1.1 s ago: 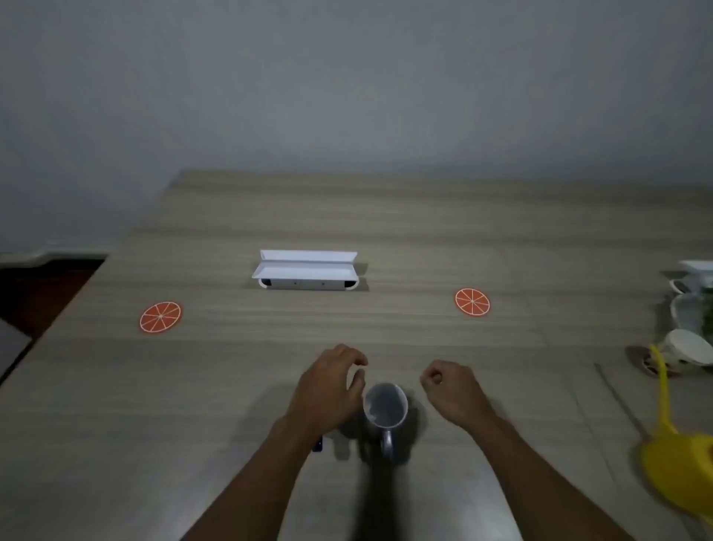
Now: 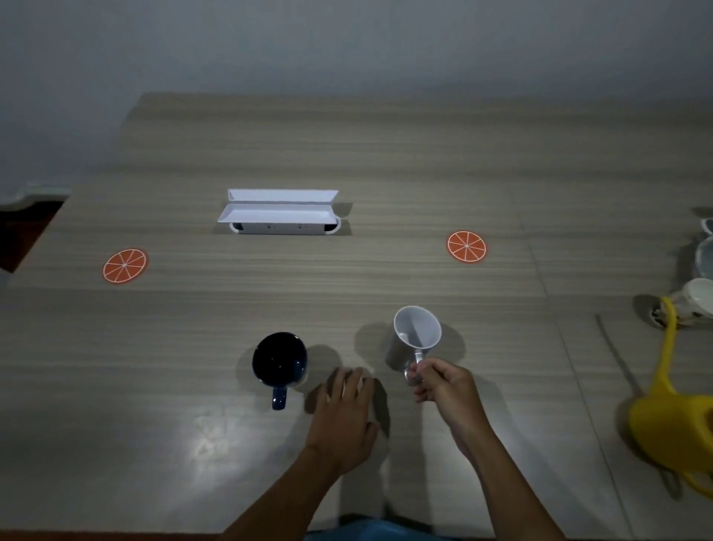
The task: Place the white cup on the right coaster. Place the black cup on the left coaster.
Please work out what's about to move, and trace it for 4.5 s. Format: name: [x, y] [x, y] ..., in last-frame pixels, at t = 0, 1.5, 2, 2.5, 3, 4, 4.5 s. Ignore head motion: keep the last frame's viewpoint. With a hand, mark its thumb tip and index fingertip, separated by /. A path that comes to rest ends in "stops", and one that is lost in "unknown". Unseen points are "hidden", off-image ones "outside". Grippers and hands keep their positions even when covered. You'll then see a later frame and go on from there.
white mug: [414, 335] [478, 231] stops
black mug: [281, 363] [281, 363] [281, 363] [281, 363] [281, 363] [148, 329] [89, 273]
left hand: [376, 421]/[368, 373] [440, 359]/[416, 306] [440, 359]/[415, 307] [369, 412]/[371, 373] [274, 416]/[271, 404] [135, 362]/[147, 361] [80, 301]/[82, 303]
right hand: [421, 370]/[410, 375] [485, 252]/[475, 253] [485, 261]/[483, 255] [401, 370]/[403, 343] [326, 423]/[352, 369] [192, 396]/[214, 347] [162, 405]/[188, 352]

